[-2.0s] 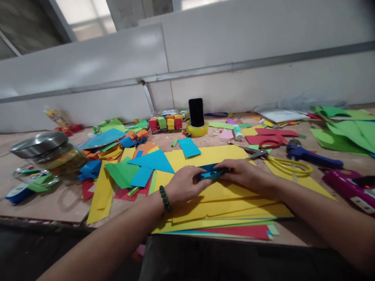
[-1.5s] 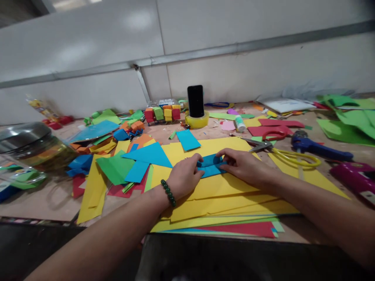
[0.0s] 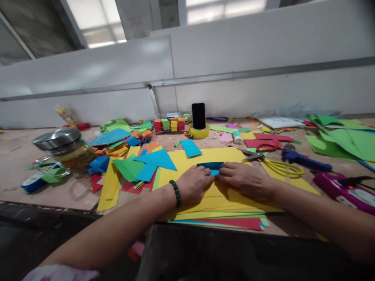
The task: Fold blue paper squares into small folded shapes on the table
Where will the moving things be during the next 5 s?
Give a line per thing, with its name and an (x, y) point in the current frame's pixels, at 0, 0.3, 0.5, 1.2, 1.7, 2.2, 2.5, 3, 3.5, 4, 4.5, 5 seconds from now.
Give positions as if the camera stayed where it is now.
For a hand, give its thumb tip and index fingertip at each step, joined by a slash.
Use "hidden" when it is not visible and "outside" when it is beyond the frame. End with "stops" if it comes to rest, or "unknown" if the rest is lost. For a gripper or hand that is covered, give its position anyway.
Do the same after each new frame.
creased blue origami paper: (212, 169) (212, 170) (212, 170) (203, 169) (211, 169) (211, 170) (207, 174) (208, 177) (203, 160) (208, 165) (206, 164) (207, 169)
left hand: (211, 183)/(210, 184) (201, 184)/(203, 186) (199, 184)/(199, 187) (195, 181)/(195, 186) (195, 182)/(195, 187) (193, 183)/(198, 186) (203, 166)/(202, 163) (210, 169)/(206, 171) (201, 166)/(200, 159) (201, 171)/(203, 155) (201, 173)/(205, 168) (197, 175)/(205, 172)

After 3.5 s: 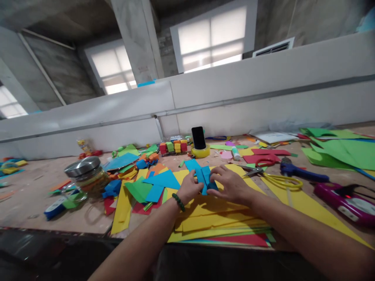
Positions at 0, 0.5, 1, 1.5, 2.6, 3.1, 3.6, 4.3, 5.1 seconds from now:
creased blue origami paper: (205, 179) (210, 183) (208, 183) (211, 187) (210, 188) (212, 189) (215, 188) (212, 190) (207, 190)
left hand: (204, 185)/(203, 177) (204, 189)/(205, 173) (204, 191)/(207, 186) (201, 193)/(208, 190) (211, 198)/(207, 185) (212, 192)/(207, 184) (213, 193)/(209, 181) (209, 188)/(208, 182) (202, 184)/(199, 188)
right hand: (209, 189)/(209, 183) (213, 181)/(210, 167) (214, 181)/(208, 172) (215, 187)/(213, 172) (216, 189)/(214, 185) (215, 189)/(215, 189) (225, 181)/(218, 180) (221, 187)/(214, 190) (210, 193)/(208, 183)

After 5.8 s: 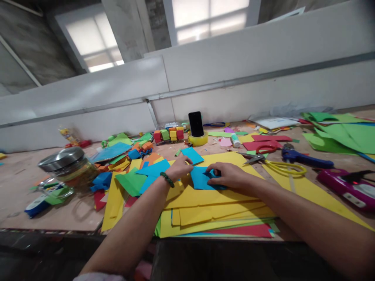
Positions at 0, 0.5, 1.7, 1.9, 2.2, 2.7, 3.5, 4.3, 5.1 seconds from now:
creased blue origami paper: (203, 178) (204, 178) (209, 166) (210, 176) (212, 181) (214, 181) (214, 183) (217, 183) (219, 186)
left hand: (190, 171)/(193, 166) (194, 170)/(195, 161) (204, 169)/(200, 171) (202, 176)/(200, 178) (202, 179)/(200, 181) (207, 175)/(214, 167) (208, 178)/(213, 175) (209, 182)/(218, 168) (214, 184)/(223, 173)
right hand: (209, 182)/(207, 172) (209, 179)/(207, 175) (218, 156)/(215, 146) (220, 163)/(214, 158) (218, 175)/(220, 175) (218, 169)/(222, 172) (215, 173)/(218, 172) (218, 174)/(217, 175) (227, 173)/(222, 170)

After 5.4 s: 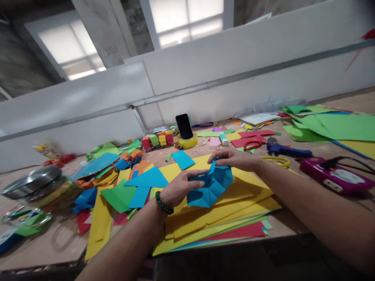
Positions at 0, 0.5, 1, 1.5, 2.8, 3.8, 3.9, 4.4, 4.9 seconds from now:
creased blue origami paper: (210, 186) (209, 181) (211, 176) (198, 165) (200, 162) (208, 172) (208, 172) (210, 170) (211, 169)
left hand: (209, 184)/(211, 171) (208, 173)/(209, 169) (203, 178)/(208, 163) (194, 166)/(194, 156) (200, 172)/(194, 152) (207, 177)/(199, 155) (207, 177)/(198, 155) (206, 180)/(198, 153) (201, 178)/(197, 152)
right hand: (214, 164)/(209, 165) (213, 164)/(202, 155) (214, 161)/(214, 160) (211, 145)/(205, 153) (212, 156)/(208, 139) (212, 160)/(208, 158) (214, 158)/(211, 159) (219, 158)/(212, 153) (218, 167)/(212, 156)

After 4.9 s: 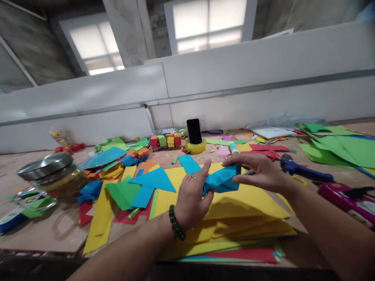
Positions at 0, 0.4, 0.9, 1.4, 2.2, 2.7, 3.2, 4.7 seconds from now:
creased blue origami paper: (222, 180) (222, 175) (219, 179) (217, 182) (212, 196) (212, 203) (213, 203) (220, 182)
left hand: (210, 188)/(210, 160) (206, 183)/(210, 159) (206, 183)/(207, 156) (207, 186)/(208, 160) (222, 198)/(217, 171) (213, 193)/(218, 184) (215, 191)/(213, 183) (215, 195)/(212, 165)
right hand: (230, 178)/(224, 166) (232, 183)/(225, 162) (228, 177)/(223, 172) (225, 172)/(220, 173) (217, 175)/(213, 176) (214, 178)/(211, 180) (215, 177)/(209, 177) (228, 176)/(217, 155)

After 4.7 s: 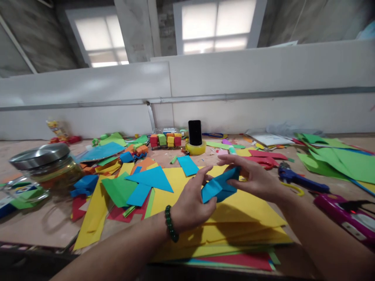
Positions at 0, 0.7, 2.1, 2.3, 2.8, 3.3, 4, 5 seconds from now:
creased blue origami paper: (220, 185) (220, 204) (210, 218) (214, 215) (214, 217) (214, 219) (211, 193) (203, 193)
left hand: (214, 198)/(212, 167) (208, 197)/(212, 192) (204, 199)/(209, 199) (203, 196)/(204, 201) (208, 198)/(206, 200) (210, 200)/(207, 203) (206, 177)/(207, 176) (202, 174)/(202, 179)
right hand: (228, 179)/(218, 158) (219, 181)/(219, 181) (217, 194)/(202, 178) (215, 192)/(203, 174) (211, 187)/(204, 175) (211, 185)/(202, 175) (214, 176)/(213, 176) (219, 183)/(214, 178)

